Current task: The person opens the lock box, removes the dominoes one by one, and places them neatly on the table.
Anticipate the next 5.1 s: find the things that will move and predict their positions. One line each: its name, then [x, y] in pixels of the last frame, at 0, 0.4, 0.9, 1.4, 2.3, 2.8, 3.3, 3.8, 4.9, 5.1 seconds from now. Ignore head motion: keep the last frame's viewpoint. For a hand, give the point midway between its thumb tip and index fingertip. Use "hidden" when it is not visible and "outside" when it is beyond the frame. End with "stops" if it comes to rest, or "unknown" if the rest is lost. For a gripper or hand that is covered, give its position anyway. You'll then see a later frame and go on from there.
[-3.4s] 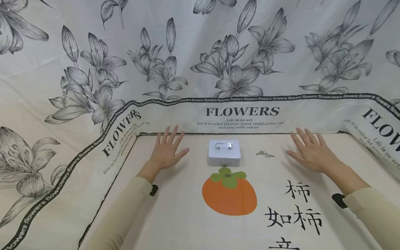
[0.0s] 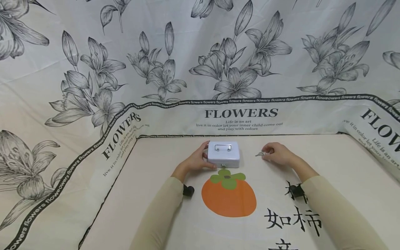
small silver keys on a ring: [262, 154] [261, 154] [261, 154] [260, 155] [259, 156] [260, 156] [261, 154] [265, 153] [256, 154] [253, 154]
right hand: [268, 154] [268, 154] [266, 153] [264, 153] [265, 155] [267, 156] [268, 156] [271, 154] [260, 155] [259, 156]

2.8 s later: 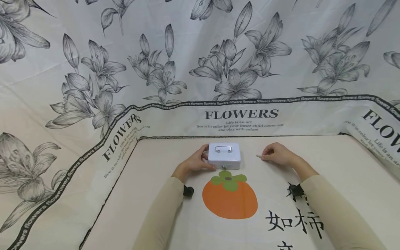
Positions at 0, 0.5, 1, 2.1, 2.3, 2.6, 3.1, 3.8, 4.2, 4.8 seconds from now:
small silver keys on a ring: [261, 157] [262, 155] [266, 154] [256, 155] [254, 155] [252, 156] [251, 156] [245, 161] [242, 163] [239, 164]
right hand: [268, 157] [269, 158] [271, 155] [261, 157] [260, 157] [258, 158] [256, 158] [251, 163] [248, 166] [246, 168]

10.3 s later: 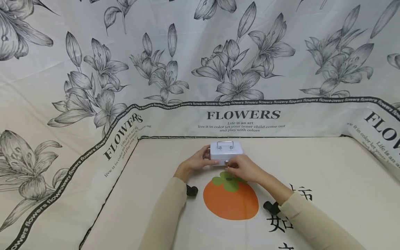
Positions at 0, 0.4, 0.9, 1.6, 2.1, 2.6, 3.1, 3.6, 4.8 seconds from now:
small silver keys on a ring: [227, 165] [227, 165] [227, 165] [228, 166] [228, 167] [228, 168] [229, 169] [225, 173] [225, 173]
right hand: [233, 171] [233, 169] [234, 167] [235, 167] [234, 168] [234, 169] [236, 167] [245, 161] [243, 150]

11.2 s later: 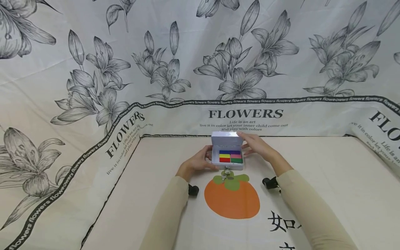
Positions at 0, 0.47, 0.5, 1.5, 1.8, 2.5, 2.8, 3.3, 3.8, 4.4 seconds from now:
right hand: [243, 134] [244, 131] [244, 130] [244, 129] [245, 129] [253, 134] [252, 137] [246, 149] [237, 155] [234, 157]

